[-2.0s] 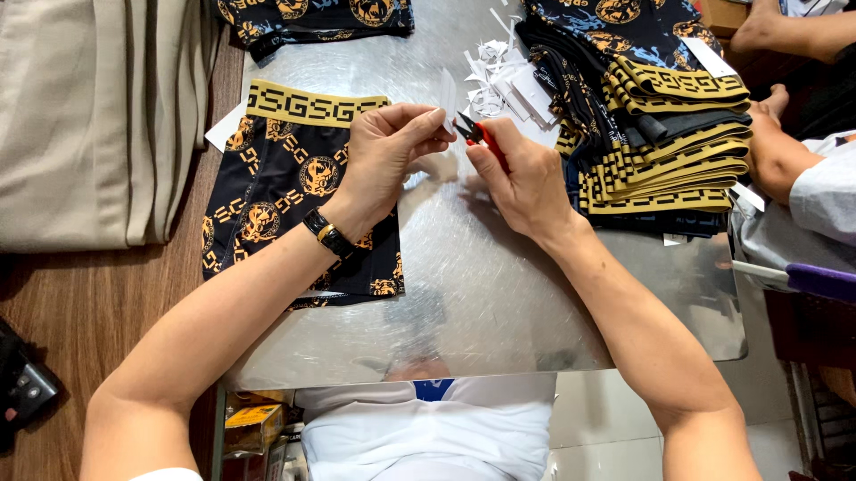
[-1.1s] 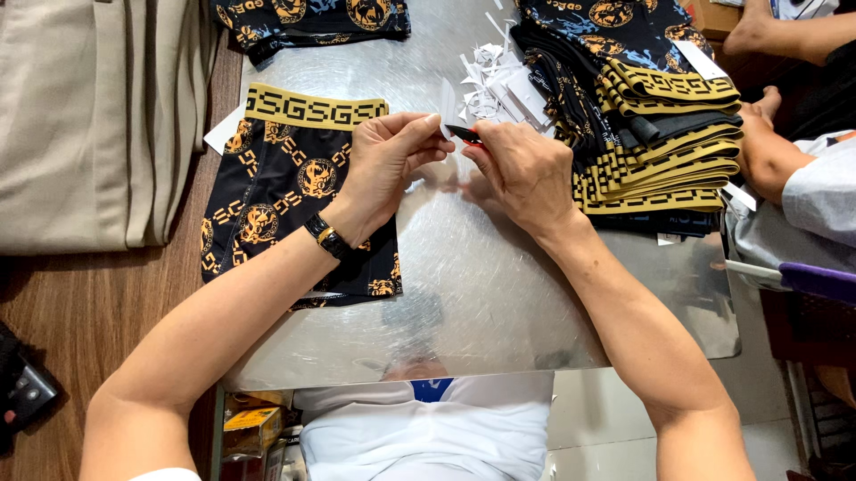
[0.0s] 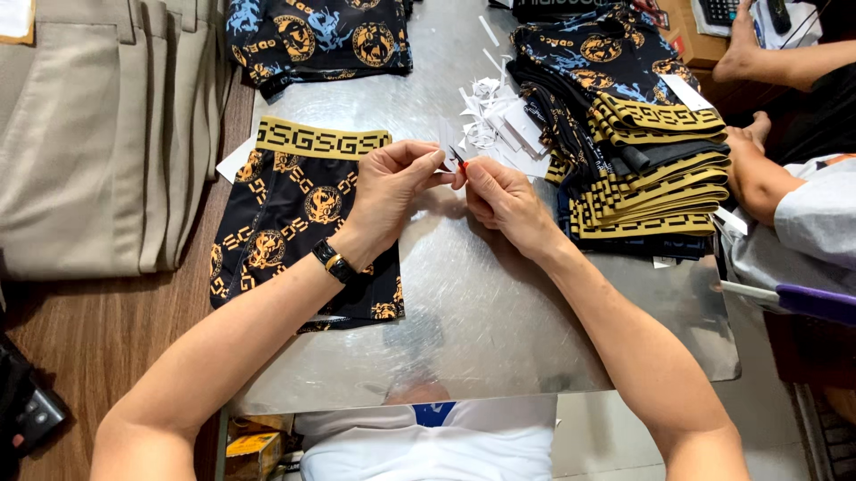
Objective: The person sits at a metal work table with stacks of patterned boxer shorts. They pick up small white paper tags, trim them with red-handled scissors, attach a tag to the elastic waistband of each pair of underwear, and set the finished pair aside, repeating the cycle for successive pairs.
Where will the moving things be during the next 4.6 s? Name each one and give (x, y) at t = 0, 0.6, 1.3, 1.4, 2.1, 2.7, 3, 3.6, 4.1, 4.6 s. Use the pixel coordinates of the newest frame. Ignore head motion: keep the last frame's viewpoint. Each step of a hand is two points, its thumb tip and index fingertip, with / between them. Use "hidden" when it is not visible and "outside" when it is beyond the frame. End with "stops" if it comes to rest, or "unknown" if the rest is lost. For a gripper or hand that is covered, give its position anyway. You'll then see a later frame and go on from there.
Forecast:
red-handled thread snips: (463, 168) (461, 166) (459, 166) (458, 165) (456, 166) (482, 181) (481, 183) (473, 185) (470, 164) (460, 167)
small white paper tag: (447, 150) (445, 151) (446, 147) (447, 146) (441, 147) (440, 149) (446, 164) (446, 176) (445, 163) (448, 161)
right hand: (476, 168)/(459, 189) (474, 165)/(457, 188) (472, 164)/(458, 187) (472, 164)/(457, 187) (471, 164)/(455, 190) (483, 163)/(472, 193) (482, 168)/(470, 199) (480, 175)/(472, 205) (484, 164)/(470, 191) (476, 165)/(462, 188)

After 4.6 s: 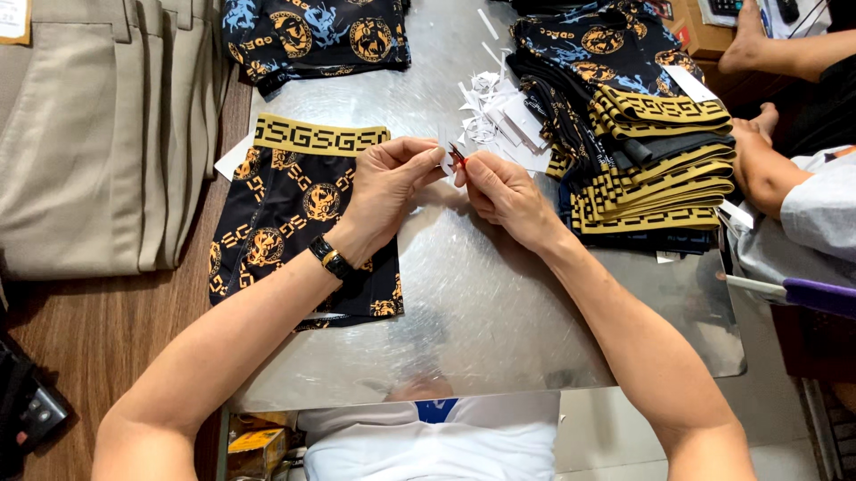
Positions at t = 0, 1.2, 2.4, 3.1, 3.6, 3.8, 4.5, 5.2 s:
red-handled thread snips: (460, 164) (474, 184) hidden hidden (506, 156) stops
small white paper tag: (447, 159) (443, 173) (470, 179) (469, 166) (416, 161) (406, 155) (393, 149) (382, 144)
left hand: (433, 151)/(438, 149) (437, 164)/(437, 165) (458, 178)/(458, 177) (431, 141)/(430, 144) (377, 155)/(362, 162) (373, 153)/(361, 160) (384, 167)/(372, 151) (381, 161)/(375, 144)
right hand: (476, 163)/(462, 187) (479, 170)/(470, 200) (483, 166)/(473, 163) (484, 167)/(479, 164) (430, 137)/(429, 135) (421, 132)/(423, 133) (396, 130)/(399, 133) (376, 142)/(383, 128)

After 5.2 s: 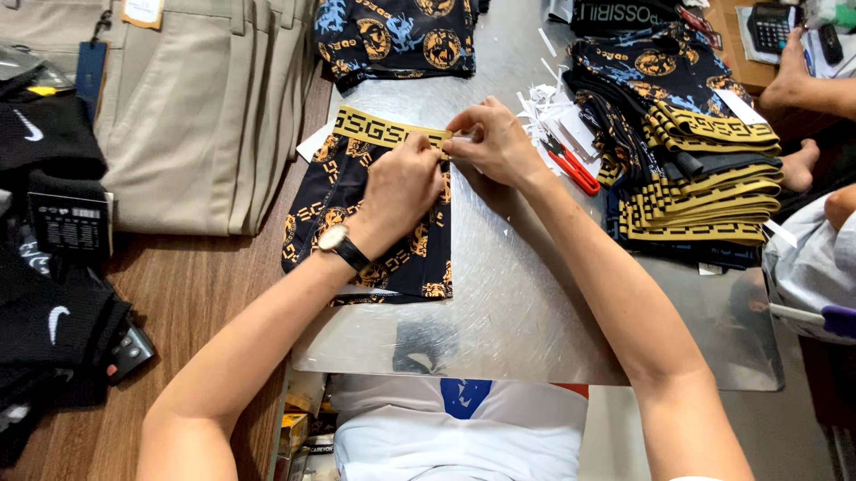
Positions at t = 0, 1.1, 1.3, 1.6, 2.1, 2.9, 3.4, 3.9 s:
black boxer shorts with gold chain pattern: (372, 207) outside outside (395, 17) stops
black boxer shorts with blue and gold print: (663, 83) (663, 83) (663, 83) (663, 83) (627, 97) (550, 168) (509, 187) (531, 216)
right hand: (438, 143)/(446, 130) outside outside (611, 45)/(624, 28) (713, 125)/(725, 126) (663, 136)/(698, 93) (591, 161)/(631, 141) (612, 205)/(639, 200)

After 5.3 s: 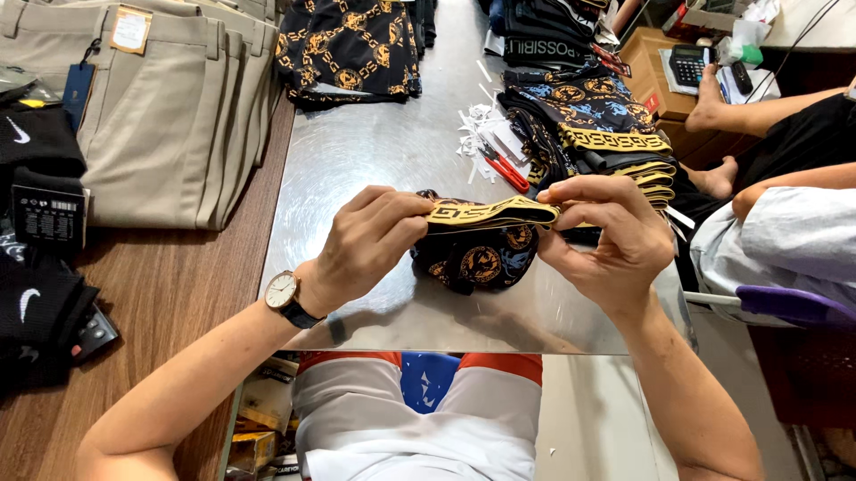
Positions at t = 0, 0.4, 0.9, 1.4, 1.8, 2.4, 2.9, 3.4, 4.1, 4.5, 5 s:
red-handled thread snips: (503, 167) (503, 167) (503, 167) (503, 167) (503, 167) (503, 167) (503, 167) (503, 167) (571, 144) (575, 135) (519, 216)
black boxer shorts with blue and gold print: (476, 243) (473, 240) (474, 246) (476, 246) (485, 243) (426, 254) (369, 244) (344, 207) stops
white rectangular paper tag: hidden hidden hidden hidden hidden hidden hidden hidden hidden (513, 147) (468, 161)
left hand: (422, 228)/(420, 221) (422, 229)/(436, 208) (421, 224)/(437, 200) (422, 232)/(442, 213) (420, 230)/(415, 223) (297, 182)/(295, 147) (335, 168)/(334, 151) (432, 273)/(445, 220) (514, 158)/(510, 155) (521, 147)/(524, 146) (469, 155)/(477, 149)
right hand: (535, 220)/(562, 219) (530, 213)/(541, 201) (535, 225)/(538, 218) (530, 224)/(534, 217) (554, 208)/(558, 195) (579, 214)/(614, 163) (502, 319)/(517, 263) (500, 192)/(508, 173) (567, 164)/(577, 145) (571, 150)/(577, 134) (517, 237)/(523, 222)

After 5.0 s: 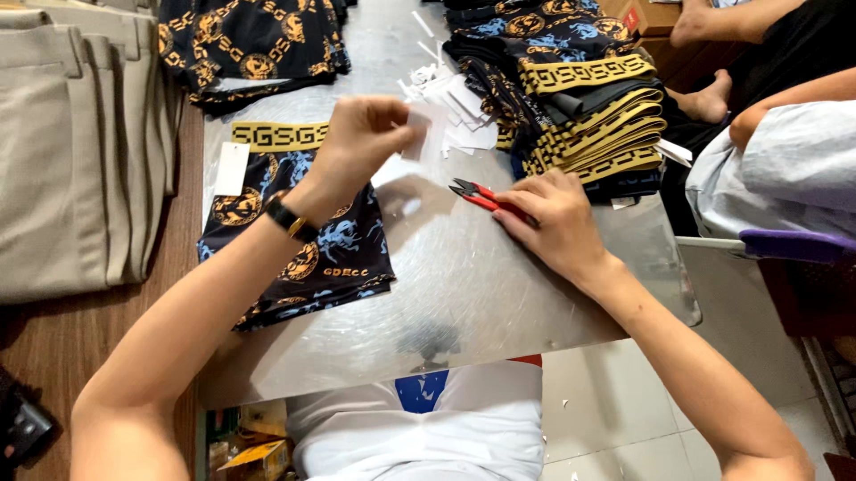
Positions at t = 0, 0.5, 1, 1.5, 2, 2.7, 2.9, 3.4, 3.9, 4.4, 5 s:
red-handled thread snips: (490, 200) (469, 174) (469, 174) (469, 174) (469, 174) (469, 174) (469, 174) (469, 174) (469, 174) (471, 193) (396, 118)
white rectangular paper tag: (423, 135) (400, 136) (400, 155) (399, 156) (405, 159) (412, 162) (413, 163) (406, 152) (408, 157) (356, 144) (352, 88)
left hand: (423, 128)/(432, 118) (383, 147)/(378, 118) (394, 169)/(392, 160) (386, 161)/(389, 151) (387, 159)/(392, 160) (389, 166)/(397, 163) (390, 169)/(398, 163) (382, 156)/(387, 155) (381, 158)/(382, 153) (346, 160)/(352, 155) (350, 103)/(354, 102)
right hand: (497, 215)/(500, 198) (416, 149)/(410, 114) (418, 163)/(411, 144) (413, 154)/(409, 146) (419, 151)/(418, 149) (412, 162)/(408, 153) (403, 163)/(404, 160) (431, 130)/(428, 126) (423, 148)/(421, 143) (459, 219)/(481, 200) (390, 130)/(372, 114)

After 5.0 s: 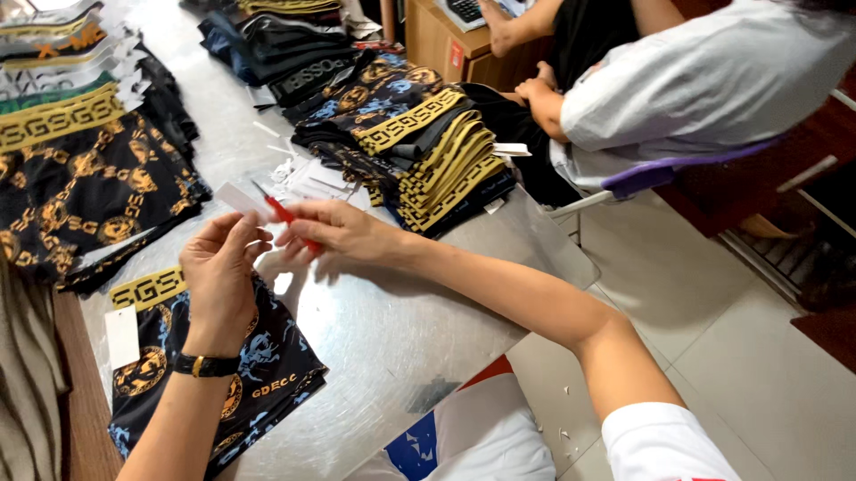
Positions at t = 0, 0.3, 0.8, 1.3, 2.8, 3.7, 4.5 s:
red-handled thread snips: (285, 216) (311, 203) (301, 214) (301, 210) stops
white rectangular paper tag: (243, 203) (241, 199) (250, 188) (263, 190) (269, 196) (280, 203) (293, 210)
left hand: (247, 215)/(251, 213) (252, 215)/(261, 213) (254, 203)/(261, 200) (265, 206)/(274, 202) (274, 208)/(282, 205) (275, 210)/(283, 207) (289, 214)/(296, 215)
right hand: (294, 224)/(273, 216) (322, 208)/(306, 222) (309, 216)/(297, 234) (309, 212)/(305, 233) stops

